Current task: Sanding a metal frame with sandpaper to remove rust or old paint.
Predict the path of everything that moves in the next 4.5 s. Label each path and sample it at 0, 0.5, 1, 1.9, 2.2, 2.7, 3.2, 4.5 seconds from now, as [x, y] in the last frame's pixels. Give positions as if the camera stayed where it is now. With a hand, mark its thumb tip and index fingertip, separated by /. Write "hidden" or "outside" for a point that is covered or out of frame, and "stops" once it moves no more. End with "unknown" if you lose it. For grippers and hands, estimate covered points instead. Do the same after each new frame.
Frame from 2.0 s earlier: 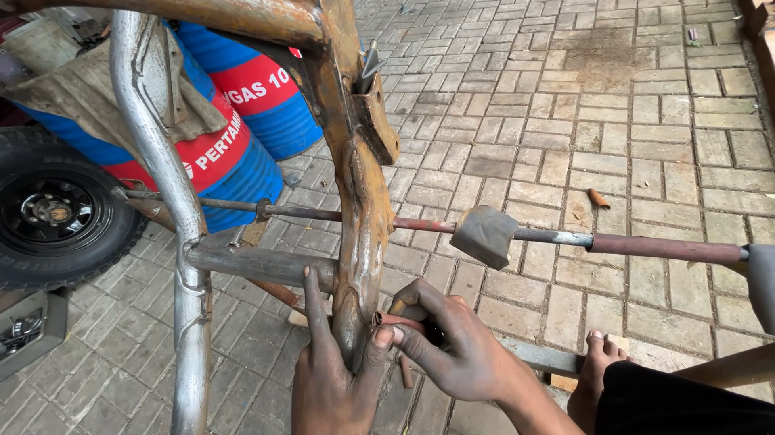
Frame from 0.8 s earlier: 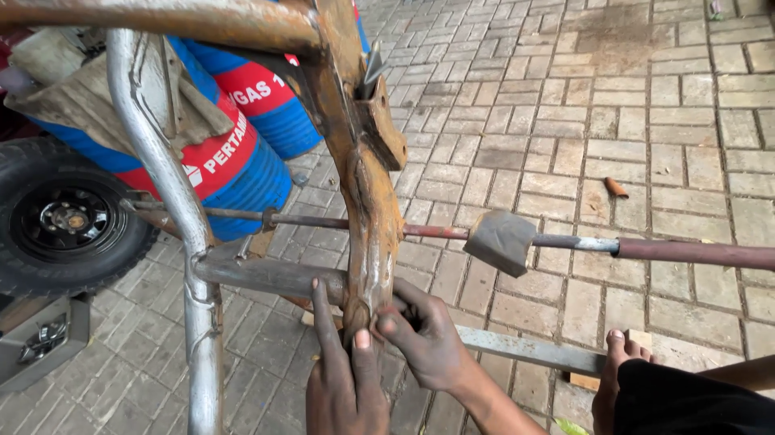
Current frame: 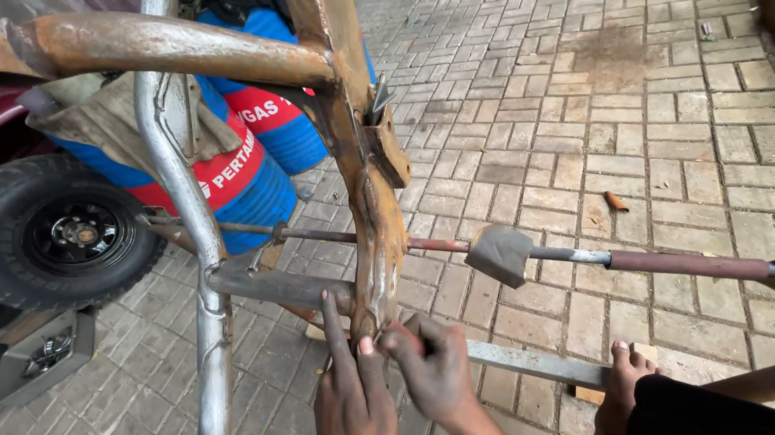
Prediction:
small folded reddish-brown sandpaper: [390, 331] [389, 309] [388, 288] hidden hidden [393, 286] hidden [387, 248]
left hand: [369, 345]/[332, 300] [370, 341]/[333, 297] [363, 343]/[330, 298] [368, 337]/[333, 292] [364, 329]/[328, 284] [364, 332]/[330, 286] [367, 340]/[333, 299] [362, 336]/[341, 291]
right hand: [395, 333]/[396, 350] [397, 321]/[396, 339] [396, 305]/[407, 342] [398, 317]/[402, 346] [401, 300]/[401, 327] [400, 294]/[406, 332] [397, 309]/[402, 344] [380, 261]/[402, 290]

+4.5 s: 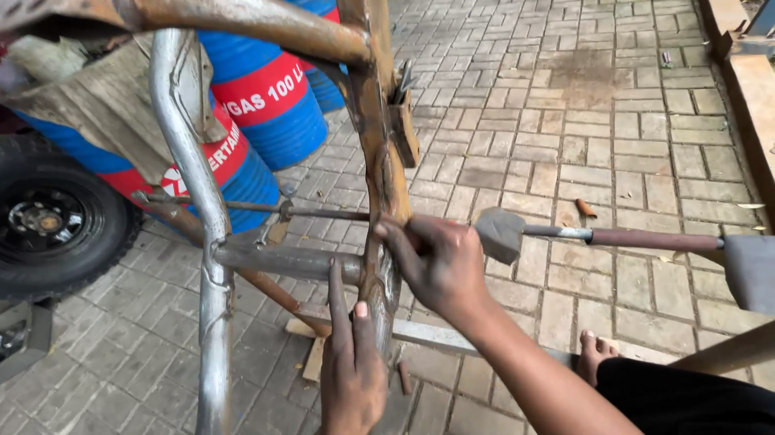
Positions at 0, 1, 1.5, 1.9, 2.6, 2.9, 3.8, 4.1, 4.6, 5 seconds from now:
small folded reddish-brown sandpaper: [384, 222] hidden hidden hidden hidden hidden hidden [359, 263] [359, 267] [374, 275]
left hand: [356, 309]/[334, 269] [366, 299]/[336, 259] [362, 305]/[333, 263] [367, 301]/[335, 259] [366, 299]/[334, 259] [366, 313]/[338, 259] [371, 318]/[337, 263] stops
right hand: [377, 235]/[397, 262] [395, 220]/[408, 233] [398, 219]/[417, 232] [387, 236]/[412, 256] [382, 245]/[392, 257] [368, 255]/[384, 257] [367, 251]/[383, 257] [362, 255]/[386, 250] [367, 258]/[375, 248] [370, 253]/[389, 270]

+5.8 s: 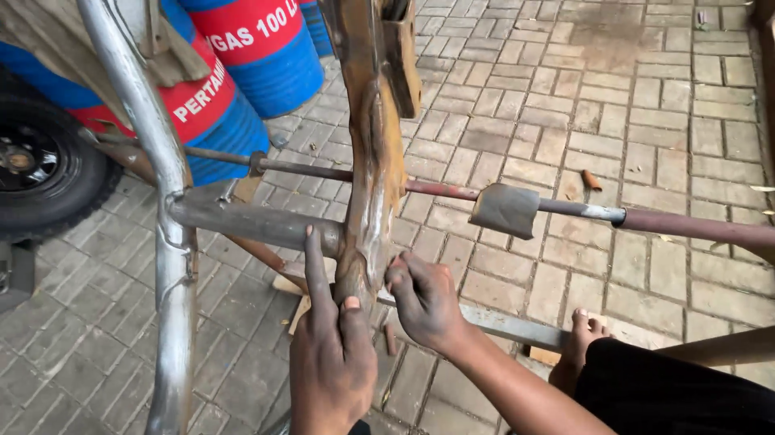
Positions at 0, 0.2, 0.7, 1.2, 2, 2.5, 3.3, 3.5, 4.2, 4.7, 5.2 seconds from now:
small folded reddish-brown sandpaper: [391, 268] [392, 279] [404, 248] [394, 227] [389, 285] [392, 289] [396, 252] [396, 262] [394, 274] [398, 237] [397, 243]
left hand: [347, 302]/[310, 237] [346, 311]/[306, 244] [347, 322]/[308, 251] [343, 320]/[298, 248] [348, 315]/[319, 270] [349, 320]/[316, 261] [345, 315]/[317, 266] [348, 317]/[308, 247] [340, 320]/[305, 249] [346, 317]/[308, 248] [348, 322]/[308, 247]
right hand: [392, 273]/[393, 290] [395, 276]/[399, 291] [401, 258]/[409, 241] [401, 256]/[398, 240] [401, 299]/[397, 272] [401, 302]/[399, 273] [405, 289]/[398, 252] [408, 289]/[402, 255] [402, 291]/[399, 260] [405, 272]/[401, 256] [405, 268]/[397, 237]

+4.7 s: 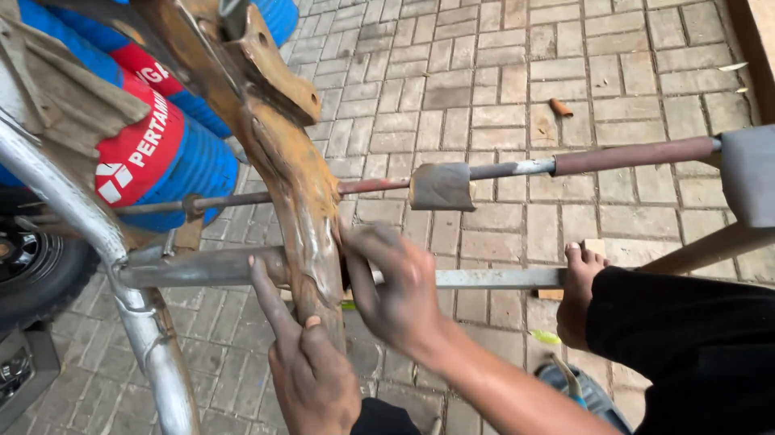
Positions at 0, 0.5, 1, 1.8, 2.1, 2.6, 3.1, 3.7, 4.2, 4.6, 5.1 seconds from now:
small folded reddish-brown sandpaper: [338, 236] [338, 242] [333, 282] [339, 317] [366, 262] [379, 256] [378, 267] [332, 256] [324, 312] [336, 253] [331, 289]
left hand: [308, 326]/[259, 266] [311, 330]/[258, 265] [310, 329]/[257, 267] [305, 341]/[253, 278] [294, 320]/[216, 287] [333, 291]/[247, 247] [346, 344]/[261, 269] [331, 371]/[278, 306] [352, 356]/[295, 307] [333, 372]/[281, 307] [337, 361]/[288, 307]
right hand: [356, 267]/[343, 254] [354, 263]/[334, 237] [354, 301]/[332, 262] [358, 331]/[338, 300] [379, 266]/[364, 257] [390, 261]/[375, 256] [370, 273]/[365, 251] [341, 273]/[335, 271] [342, 326]/[324, 310] [345, 264]/[334, 250] [348, 300]/[333, 277]

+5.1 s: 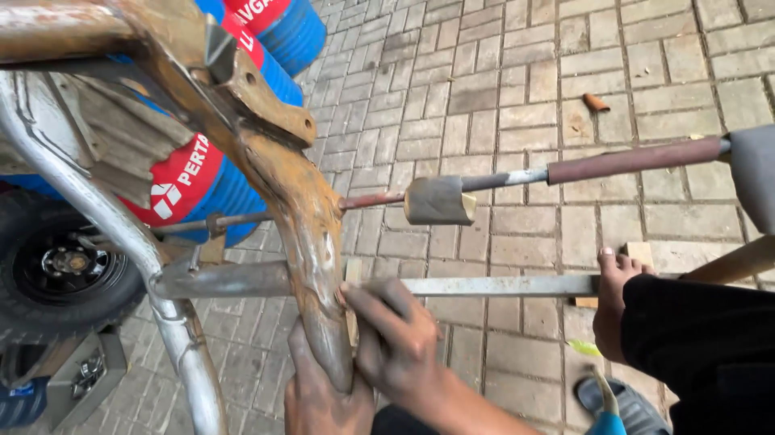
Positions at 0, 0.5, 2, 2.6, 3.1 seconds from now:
small folded reddish-brown sandpaper: [344, 297] [344, 299] [329, 312] [354, 345] [393, 318]
left hand: [356, 366]/[310, 314] [358, 365]/[307, 309] [363, 358]/[311, 308] [361, 365]/[310, 306] [421, 345]/[426, 315]
right hand: [361, 308]/[344, 286] [356, 306]/[341, 280] [346, 335]/[325, 293] [368, 350]/[352, 335] [393, 343]/[400, 329]

